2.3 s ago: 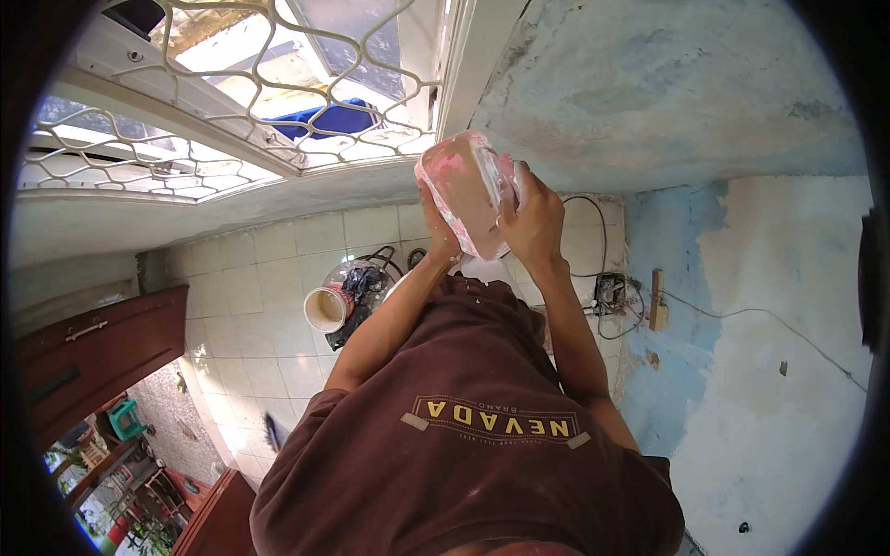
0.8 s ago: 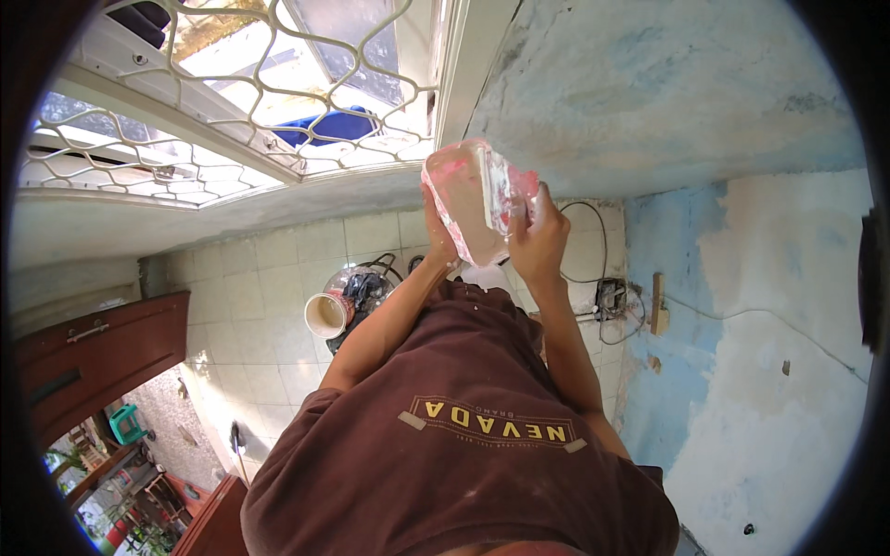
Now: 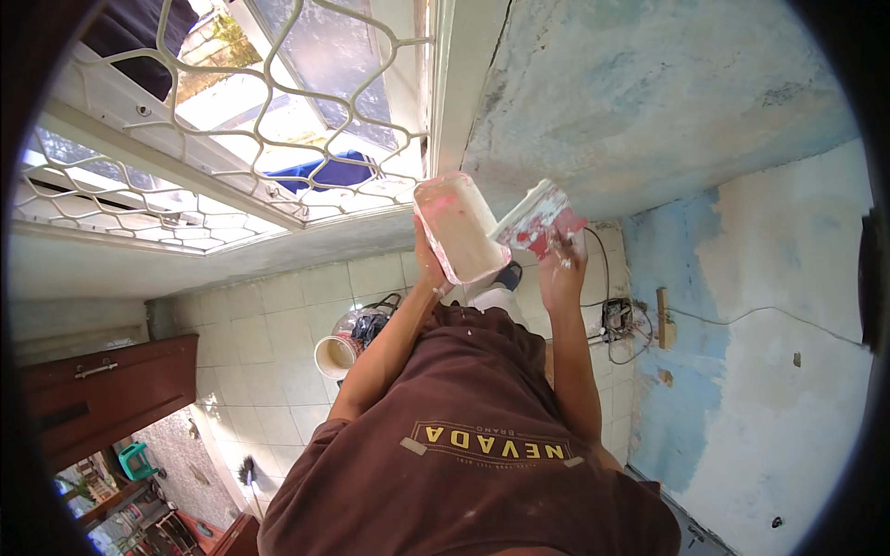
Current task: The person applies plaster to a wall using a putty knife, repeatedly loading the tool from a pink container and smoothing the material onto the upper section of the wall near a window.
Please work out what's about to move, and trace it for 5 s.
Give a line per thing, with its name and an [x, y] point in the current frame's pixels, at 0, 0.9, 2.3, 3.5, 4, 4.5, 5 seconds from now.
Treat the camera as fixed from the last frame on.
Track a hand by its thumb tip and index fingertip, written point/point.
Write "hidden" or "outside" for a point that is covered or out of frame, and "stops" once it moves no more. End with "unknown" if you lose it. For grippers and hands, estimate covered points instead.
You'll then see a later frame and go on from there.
pink rectangular plaster container: [460, 228] [422, 224] [428, 223] hidden [419, 233] [413, 233] [423, 227]
wide red putty knife: [540, 221] [518, 153] [502, 165] [499, 166] [501, 164] [486, 219] [508, 162]
left hand: [414, 216]/[451, 200] [374, 216]/[411, 198] [383, 213]/[420, 197] unknown
right hand: [550, 235]/[557, 214] [511, 159]/[520, 150] [503, 178]/[508, 164] [501, 175]/[506, 165] [502, 170]/[507, 162] [499, 213]/[488, 212] [526, 170]/[511, 164]

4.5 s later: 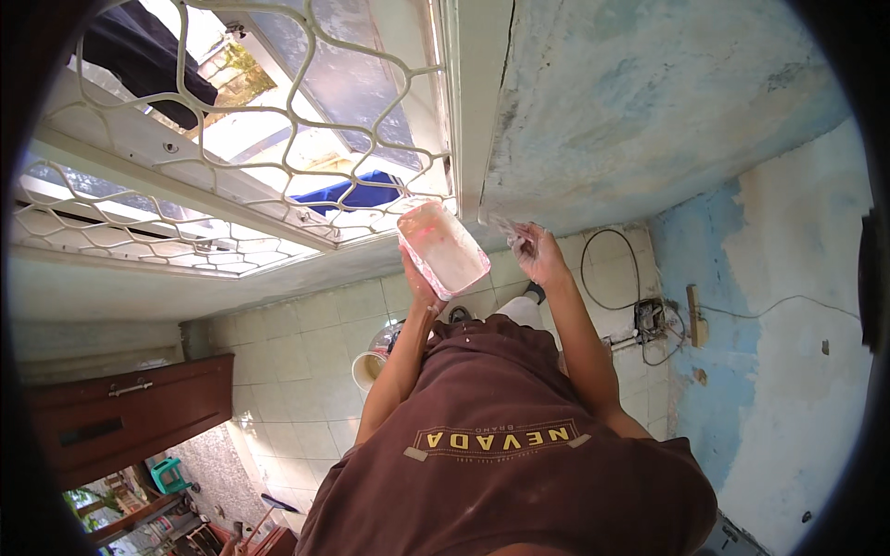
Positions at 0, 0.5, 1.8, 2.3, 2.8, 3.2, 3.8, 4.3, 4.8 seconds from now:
pink rectangular plaster container: [442, 249] [452, 243] [434, 244] [442, 246] [422, 246] [489, 261] [564, 317] [559, 336] [572, 336]
wide red putty knife: [512, 231] [529, 174] [562, 218] [614, 135] [522, 187] [596, 252] [595, 333] [615, 362] [635, 362]
left hand: [401, 245]/[433, 224] [409, 238]/[441, 217] [391, 245]/[420, 221] [398, 245]/[427, 221] [377, 253]/[401, 221] [443, 251]/[475, 228] [533, 309]/[561, 285] [530, 326]/[561, 305] [542, 323]/[574, 297]
right hand: [525, 224]/[513, 224] [547, 180]/[532, 175] [572, 209]/[564, 207] [634, 148]/[620, 144] [531, 177]/[519, 176] [613, 263]/[610, 247] [598, 338]/[608, 316] [628, 368]/[634, 356] [648, 361]/[651, 352]

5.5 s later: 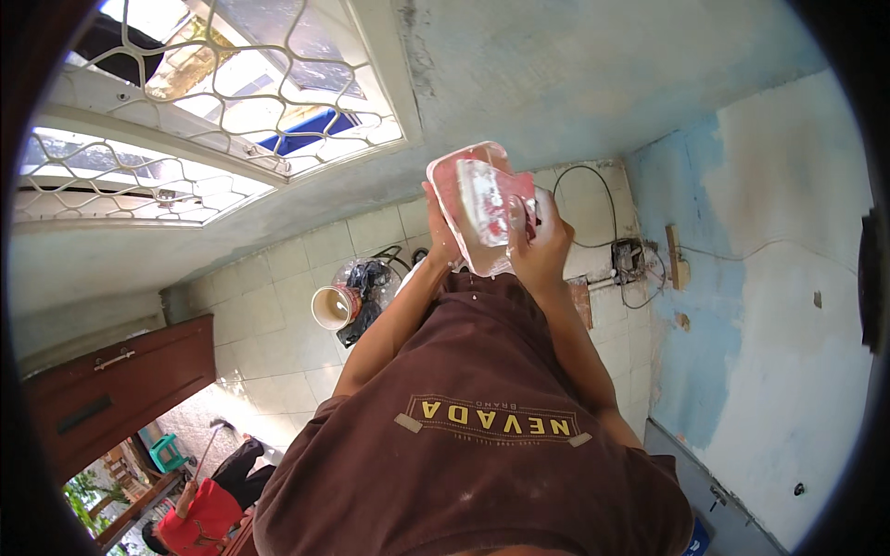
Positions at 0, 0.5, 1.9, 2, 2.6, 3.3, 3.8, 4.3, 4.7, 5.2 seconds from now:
pink rectangular plaster container: [474, 208] [427, 174] [359, 189] [360, 187] [367, 175] [348, 185] [339, 188] [346, 178] [345, 175] [357, 170]
wide red putty knife: [495, 200] [469, 155] [447, 130] [447, 129] [448, 131] [452, 127] [464, 132] [473, 133] [460, 111] [461, 106]
left hand: [422, 182]/[468, 161] [374, 158]/[416, 136] [314, 195]/[342, 172] [315, 193]/[343, 170] [322, 183]/[351, 160] [304, 192]/[333, 167] [297, 194]/[324, 169] [304, 180]/[332, 157] [303, 179]/[331, 155] [312, 172]/[341, 149]
right hand: [515, 202]/[521, 196] [480, 170]/[487, 172] [458, 128]/[444, 128] [459, 127]/[444, 127] [458, 131]/[445, 129] [464, 124]/[455, 123] [471, 128]/[460, 126] [480, 127]/[465, 124] [473, 109]/[456, 108] [475, 105]/[459, 104]

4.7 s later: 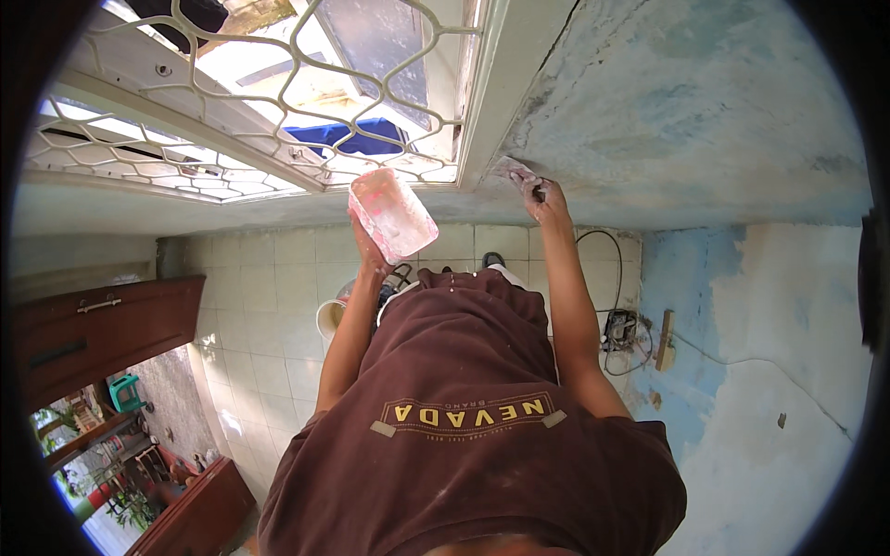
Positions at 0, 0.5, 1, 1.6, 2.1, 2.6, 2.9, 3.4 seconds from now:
pink rectangular plaster container: [392, 215] [406, 213] [412, 217] [420, 221] [408, 234] [382, 246] [385, 245] [392, 240]
wide red putty knife: [519, 174] [522, 171] [513, 168] [503, 174] [490, 214] [508, 204] [514, 184] [499, 196]
left hand: [349, 208]/[382, 187] [361, 205]/[394, 184] [368, 210]/[403, 191] [376, 217]/[407, 196] [363, 235]/[396, 212] [338, 245]/[377, 221] [340, 238]/[380, 219] [348, 229]/[388, 214]
right hand: [532, 176]/[516, 169] [537, 175]/[520, 167] [528, 172]/[518, 164] [526, 172]/[521, 169] [501, 207]/[497, 205] [519, 202]/[515, 199] [527, 184]/[526, 181] [508, 194]/[507, 192]

